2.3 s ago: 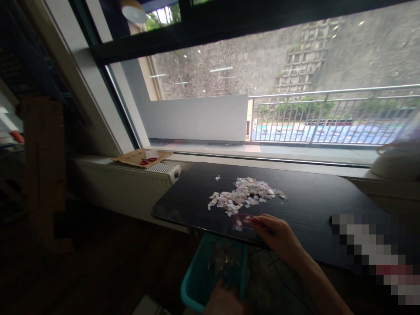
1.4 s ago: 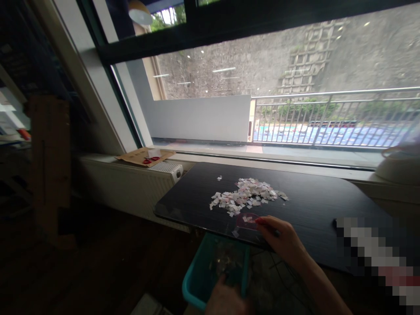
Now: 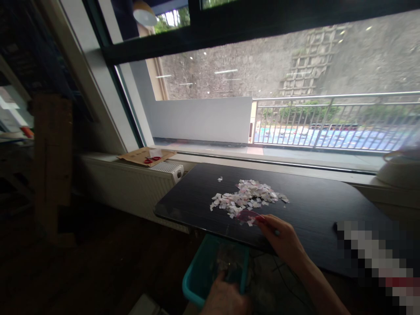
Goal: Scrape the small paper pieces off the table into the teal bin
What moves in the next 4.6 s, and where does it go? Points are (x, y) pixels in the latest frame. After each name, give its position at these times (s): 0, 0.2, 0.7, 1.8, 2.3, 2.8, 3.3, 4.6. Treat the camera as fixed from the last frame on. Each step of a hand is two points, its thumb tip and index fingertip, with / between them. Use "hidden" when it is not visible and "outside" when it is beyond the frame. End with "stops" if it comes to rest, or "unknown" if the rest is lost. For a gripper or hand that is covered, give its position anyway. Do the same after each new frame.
clear pink protractor: (248, 218) (246, 216) (246, 219) (247, 227) (246, 217) (246, 219) (246, 217) (240, 225)
left hand: (243, 311)/(239, 311) (242, 311)/(239, 313) (244, 311)/(240, 311) (243, 314)/(244, 312) (243, 313)/(244, 311) (244, 314)/(245, 312) (244, 313)/(244, 313) outside
right hand: (258, 223)/(254, 223) (258, 221)/(253, 219) (257, 223)/(252, 223) (259, 229)/(254, 228) (256, 221)/(252, 220) (255, 223)/(251, 223) (257, 222)/(253, 221) (252, 230)/(248, 231)

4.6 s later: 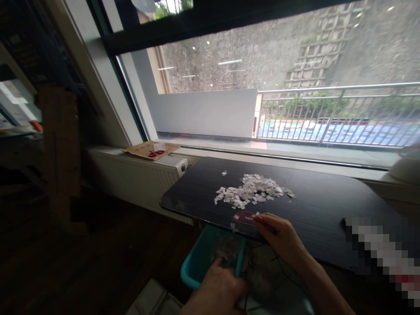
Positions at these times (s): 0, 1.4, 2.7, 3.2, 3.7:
clear pink protractor: (245, 219) (255, 224) (276, 222) (271, 228) (249, 220)
left hand: outside/(241, 306) outside/(237, 306) (237, 298)/(236, 297) (238, 301)/(238, 298) (236, 303)/(238, 296)
right hand: (257, 224)/(252, 225) (268, 229)/(265, 228) (288, 227)/(283, 226) (281, 236)/(276, 236) (262, 224)/(257, 227)

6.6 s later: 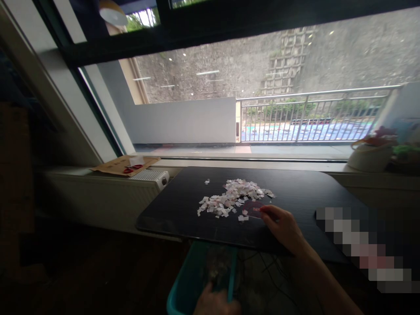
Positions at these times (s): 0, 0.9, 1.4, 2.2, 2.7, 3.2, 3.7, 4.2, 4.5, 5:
clear pink protractor: (253, 210) (247, 215) (247, 214) (249, 214) (241, 227) (248, 218) (258, 211) (263, 212) (262, 214) (261, 224)
right hand: (263, 213)/(259, 211) (259, 218)/(255, 216) (259, 218)/(255, 215) (258, 219)/(254, 216) (252, 228)/(248, 228) (259, 225)/(256, 223) (268, 216)/(265, 213) (270, 214)/(267, 211) (271, 215)/(267, 211) (272, 222)/(266, 219)

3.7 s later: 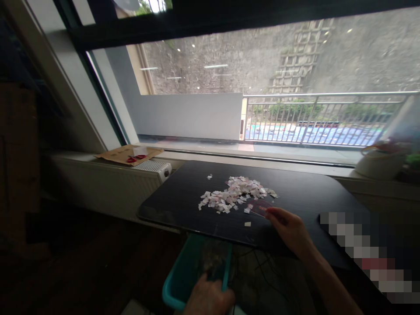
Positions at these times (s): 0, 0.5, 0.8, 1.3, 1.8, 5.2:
clear pink protractor: (260, 209) (265, 211) (265, 213) (263, 222) (262, 226) (270, 213)
left hand: (223, 307)/(226, 307) (224, 311)/(225, 306) (226, 310)/(226, 306) (224, 314)/(228, 307) outside/(224, 313) unknown
right hand: (270, 215)/(268, 212) (273, 213)/(270, 211) (274, 215)/(270, 210) (275, 221)/(268, 218) (273, 225)/(267, 222) (281, 221)/(274, 216)

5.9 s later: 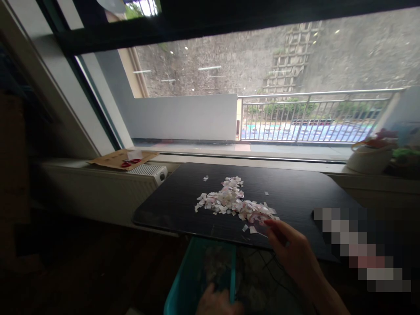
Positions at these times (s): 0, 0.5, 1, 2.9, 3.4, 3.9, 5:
clear pink protractor: (261, 226) (242, 232) (266, 230) (282, 229) (282, 239) (277, 232) (276, 241)
right hand: (267, 231)/(262, 224) (255, 235)/(248, 231) (273, 239)/(268, 231) (295, 234)/(288, 229) (294, 243)/(286, 238) (287, 236)/(281, 231) (288, 248)/(281, 243)

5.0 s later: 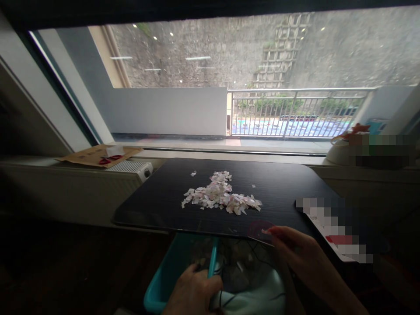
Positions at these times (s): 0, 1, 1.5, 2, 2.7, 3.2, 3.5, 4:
clear pink protractor: (261, 232) (262, 205) (267, 206) (264, 222) (229, 218) (224, 228) (214, 230) (215, 225)
right hand: (271, 238)/(265, 233) (271, 210)/(266, 206) (276, 210)/(272, 207) (275, 229)/(269, 225) (237, 224)/(233, 222) (233, 233)/(229, 234) (226, 236)/(220, 238) (226, 229)/(220, 232)

